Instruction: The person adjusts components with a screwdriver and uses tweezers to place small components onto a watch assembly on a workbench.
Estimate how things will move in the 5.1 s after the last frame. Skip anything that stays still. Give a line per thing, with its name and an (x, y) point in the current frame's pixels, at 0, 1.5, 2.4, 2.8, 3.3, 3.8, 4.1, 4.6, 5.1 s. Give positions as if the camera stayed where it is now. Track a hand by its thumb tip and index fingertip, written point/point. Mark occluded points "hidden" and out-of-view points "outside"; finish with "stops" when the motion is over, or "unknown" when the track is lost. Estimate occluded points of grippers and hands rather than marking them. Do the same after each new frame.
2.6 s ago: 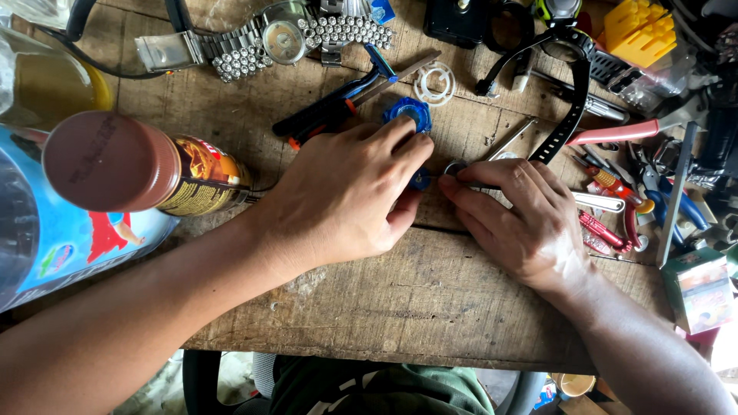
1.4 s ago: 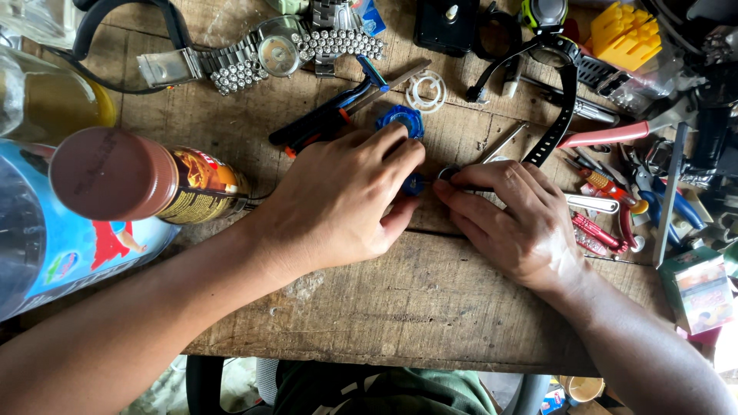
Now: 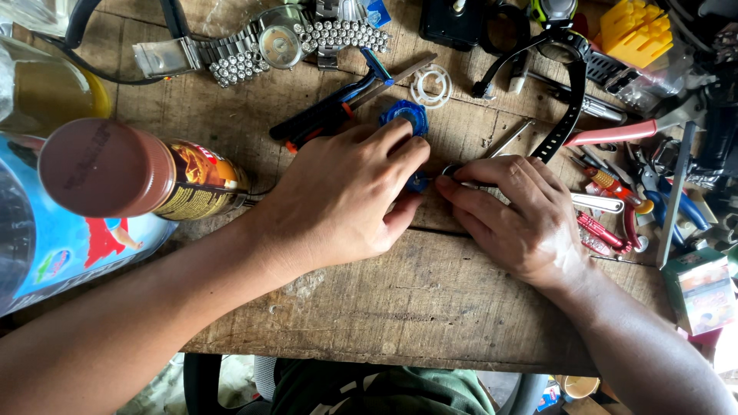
right hand: (447, 193)/(443, 185) (458, 184)/(450, 176) (461, 190)/(442, 182) (457, 190)/(439, 183) (457, 190)/(437, 182) (457, 190)/(436, 182) (457, 190)/(435, 182) (454, 186)/(434, 181) (460, 187)/(431, 185)

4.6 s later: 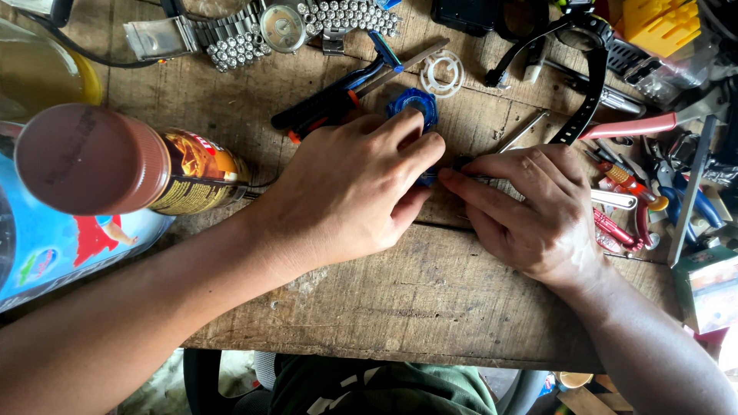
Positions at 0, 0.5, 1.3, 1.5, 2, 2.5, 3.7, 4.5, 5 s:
metal tweezers: (487, 178) (488, 178) (491, 180) (491, 176) hidden hidden hidden (483, 183) (508, 179)
left hand: (425, 192)/(428, 150) (418, 190)/(424, 153) (425, 192)/(430, 150) (425, 189)/(430, 145) (421, 169)/(425, 146) (412, 155)/(422, 146) (403, 158)/(422, 147) (423, 165)/(422, 153) (435, 174)/(428, 149)
right hand: (465, 180)/(444, 174) (471, 180)/(441, 177) (479, 178)/(459, 172) (480, 173)/(460, 169) (469, 174)/(453, 179) (464, 181)/(453, 183) (451, 179)/(456, 183) (484, 174)/(468, 172) (513, 169)/(493, 168)

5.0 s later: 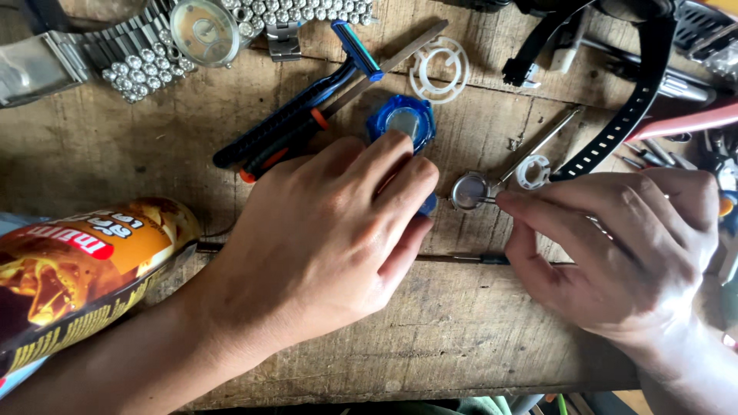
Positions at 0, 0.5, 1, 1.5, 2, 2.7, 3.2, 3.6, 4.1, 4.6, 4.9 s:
small blue watch dial assembly: (427, 204) (426, 204) (427, 206) (426, 204) hidden hidden hidden (439, 196) stops
metal tweezers: (525, 209) (521, 208) (521, 208) (522, 209) (534, 210) (548, 237) (537, 267) (528, 294) (538, 289) (533, 279) (535, 278)
left hand: (430, 214)/(419, 184) (430, 219)/(418, 189) (432, 219)/(415, 196) (431, 216)/(421, 180) (462, 215)/(451, 185) (484, 222)/(475, 224) (506, 260)/(507, 252) (576, 297)/(531, 336) (565, 334)/(559, 304) (570, 327)/(555, 307) (565, 334)/(560, 301)
right hand: (531, 195)/(506, 196) (522, 195)/(501, 196) (523, 192)/(498, 196) (522, 189)/(501, 200) (542, 190)/(514, 195) (541, 222)/(520, 216) (597, 258)/(608, 241) (532, 313)/(533, 294) (539, 307)/(542, 290) (529, 289)/(536, 280) (532, 287)/(529, 268)

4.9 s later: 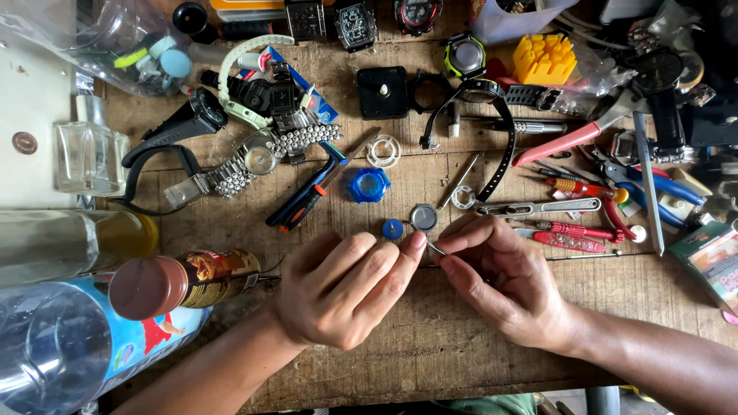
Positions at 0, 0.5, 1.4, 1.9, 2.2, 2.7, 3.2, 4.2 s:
right hand: (452, 265)/(444, 252) (453, 263)/(443, 250) (456, 260)/(447, 246) (454, 261)/(445, 248) (451, 262)/(444, 249) (448, 258)/(445, 239) (446, 260)/(441, 238) (446, 256)/(438, 238)

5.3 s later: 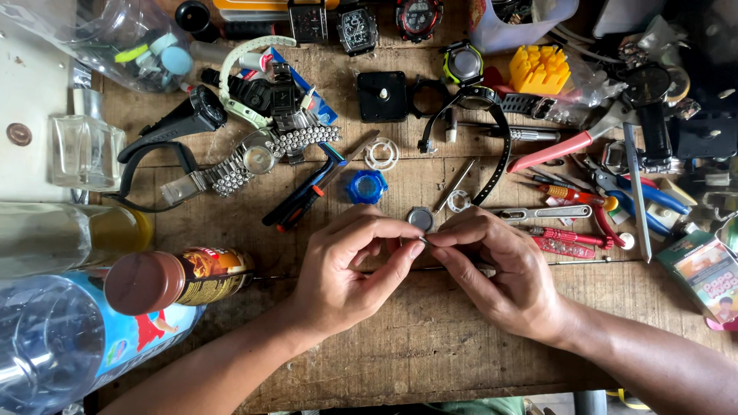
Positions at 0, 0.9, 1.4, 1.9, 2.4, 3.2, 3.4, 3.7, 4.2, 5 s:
metal tweezers: (459, 256) (445, 238) (443, 244) (446, 245) (444, 246) (444, 245) (443, 245) (442, 245) (441, 246) (439, 238)
left hand: (419, 249)/(421, 239) (358, 205)/(349, 204) (350, 206)/(340, 200) (349, 207)/(340, 199) (348, 204)/(338, 200) (347, 204)/(337, 200) (353, 207)/(340, 197) (365, 225)/(342, 199) (372, 241)/(347, 194) (365, 223)/(348, 194)
right hand: (442, 254)/(435, 243) (418, 244)/(408, 233) (412, 243)/(401, 233) (412, 243)/(401, 236) (412, 243)/(399, 234) (411, 243)/(400, 236) (410, 244)/(399, 237) (410, 246)/(399, 237) (410, 247)/(398, 234) (416, 241)/(400, 229)

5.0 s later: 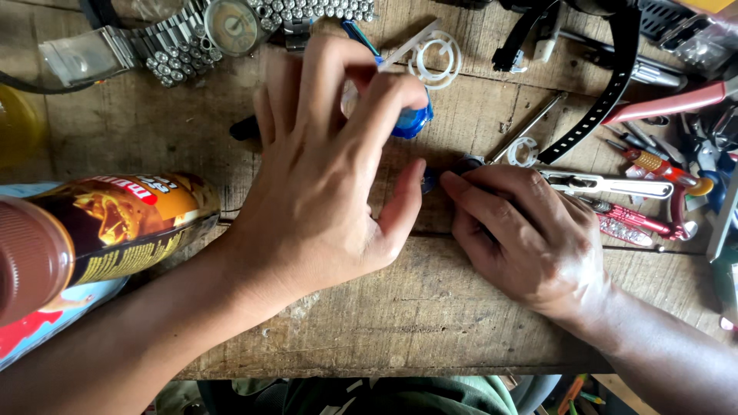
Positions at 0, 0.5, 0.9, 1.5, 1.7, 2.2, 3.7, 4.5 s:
small blue watch dial assembly: (428, 180) (425, 180) (428, 178) (456, 185) (481, 181) (479, 185) (490, 176) (499, 206)
metal tweezers: (490, 193) (506, 153) (511, 128) stops
left hand: (411, 162)/(402, 110) (416, 201)/(413, 155) (432, 197)/(420, 164) (459, 213)/(456, 177) (474, 221)/(491, 163) (469, 219)/(487, 188) (471, 186)/(510, 173) (511, 222)/(543, 203)
right hand: (464, 194)/(449, 175) (517, 150)/(516, 145) (487, 163)/(496, 141) (479, 189)/(493, 180) (496, 188)/(513, 178) (514, 205)/(515, 194) (511, 169)/(524, 154) (516, 208)/(522, 195)

